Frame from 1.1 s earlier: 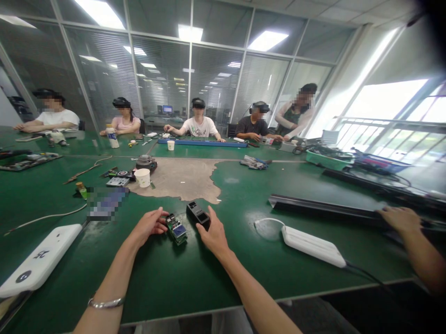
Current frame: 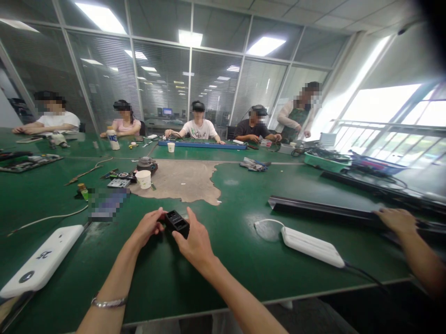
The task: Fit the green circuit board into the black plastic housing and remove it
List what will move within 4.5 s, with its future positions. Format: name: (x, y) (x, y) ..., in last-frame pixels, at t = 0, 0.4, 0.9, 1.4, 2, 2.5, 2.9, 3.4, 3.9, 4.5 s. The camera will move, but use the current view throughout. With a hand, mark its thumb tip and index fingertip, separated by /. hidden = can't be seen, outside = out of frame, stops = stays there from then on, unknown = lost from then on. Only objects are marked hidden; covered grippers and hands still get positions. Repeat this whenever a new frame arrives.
black plastic housing: (177, 223) (177, 228) (190, 208) (195, 217) (193, 216) (183, 215) (177, 221) (177, 228) (189, 210) (195, 218)
right hand: (177, 233)/(188, 208) (178, 242)/(187, 216) (192, 219)/(203, 199) (197, 225)/(206, 207) (196, 225)/(203, 206) (185, 225)/(196, 204) (178, 233)/(188, 209) (176, 243)/(188, 217) (192, 222)/(202, 199) (195, 229)/(206, 208)

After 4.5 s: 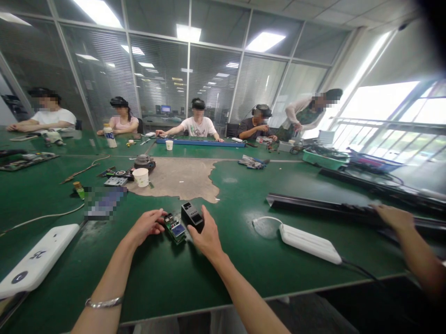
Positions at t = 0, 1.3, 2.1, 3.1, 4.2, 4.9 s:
black plastic housing: (192, 216) (174, 226) (193, 213) (182, 214) (186, 212) (192, 216)
right hand: (193, 227)/(204, 206) (174, 241)/(183, 214) (194, 222)/(203, 203) (186, 226)/(194, 203) (189, 225)/(200, 202) (195, 225)/(202, 205)

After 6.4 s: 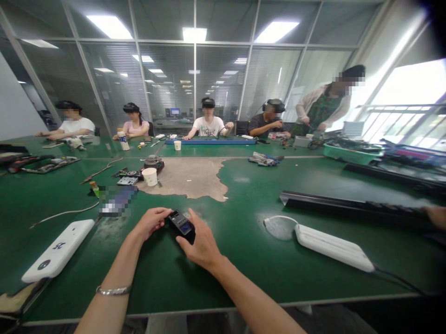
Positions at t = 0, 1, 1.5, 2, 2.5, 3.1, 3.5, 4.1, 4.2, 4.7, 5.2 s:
black plastic housing: (181, 225) (199, 212) (196, 208) (189, 212) (187, 208) (184, 216) (185, 216) (200, 201) (202, 202) (204, 210) (189, 208)
left hand: (172, 210)/(173, 213) (174, 213)/(175, 213) (175, 210)/(178, 210) (172, 205)/(175, 202) (172, 204)/(177, 207) (169, 200)/(173, 200) (174, 205)/(177, 206) stops
right hand: (182, 238)/(191, 209) (201, 223)/(211, 203) (198, 216)/(209, 198) (193, 222)/(200, 201) (191, 217)/(198, 200) (188, 224)/(190, 207) (187, 227)/(190, 210) (202, 211)/(207, 197) (204, 210)/(207, 198) (205, 218)/(212, 202) (191, 214)/(192, 203)

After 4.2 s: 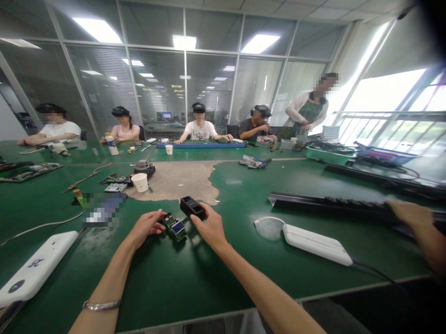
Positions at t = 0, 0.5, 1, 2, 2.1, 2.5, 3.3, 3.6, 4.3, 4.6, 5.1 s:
black plastic housing: (193, 208) (195, 215) (179, 214) (174, 225) (174, 225) (176, 219) (192, 212) (193, 212) (175, 217) (174, 222) (176, 226)
right hand: (195, 216)/(198, 203) (197, 223)/(203, 207) (181, 221)/(183, 210) (174, 238)/(177, 218) (175, 238)/(176, 219) (177, 229)/(180, 211) (195, 220)/(198, 206) (197, 221)/(200, 205) (179, 228)/(181, 211) (176, 236)/(179, 216) (176, 237)/(178, 221)

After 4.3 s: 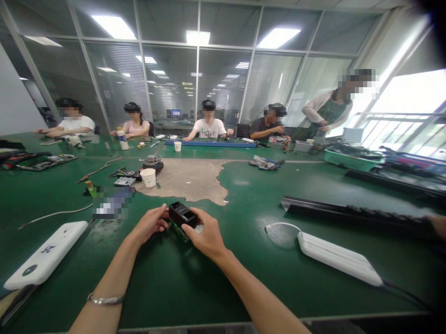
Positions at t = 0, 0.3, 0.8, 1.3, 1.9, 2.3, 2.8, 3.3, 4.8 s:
black plastic housing: (183, 215) (182, 220) (183, 224) (199, 206) (202, 213) (196, 212) (183, 213) (183, 221) (200, 213)
left hand: (167, 206)/(172, 211) (170, 208)/(173, 212) (173, 212)/(174, 213) (172, 212)/(171, 212) (170, 226)/(174, 216) (173, 226)/(173, 222) stops
right hand: (186, 226)/(190, 209) (183, 235)/(187, 214) (183, 236)/(186, 219) (203, 211)/(203, 203) (204, 222)/(209, 208) (200, 215)/(204, 202) (186, 221)/(194, 208) (185, 232)/(189, 215) (203, 224)/(207, 212)

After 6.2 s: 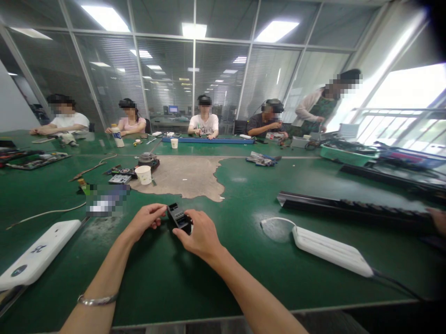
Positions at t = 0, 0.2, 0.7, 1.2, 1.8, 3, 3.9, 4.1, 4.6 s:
black plastic housing: (178, 217) (179, 220) (181, 214) (194, 205) (196, 208) (179, 219) (194, 201) (198, 206) (199, 206)
left hand: (166, 208)/(169, 208) (169, 212)/(170, 209) (166, 208)/(168, 211) (167, 213)/(169, 210) (167, 215)/(169, 211) (167, 213)/(170, 208) (166, 210)/(169, 211) (165, 220)/(170, 212) (170, 222)/(170, 218)
right hand: (177, 231)/(184, 215) (175, 235)/(183, 216) (180, 224)/(185, 207) (196, 213)/(200, 201) (200, 217)/(201, 203) (181, 231)/(184, 209) (196, 210)/(197, 203) (200, 213)/(203, 209) (201, 216)/(205, 207)

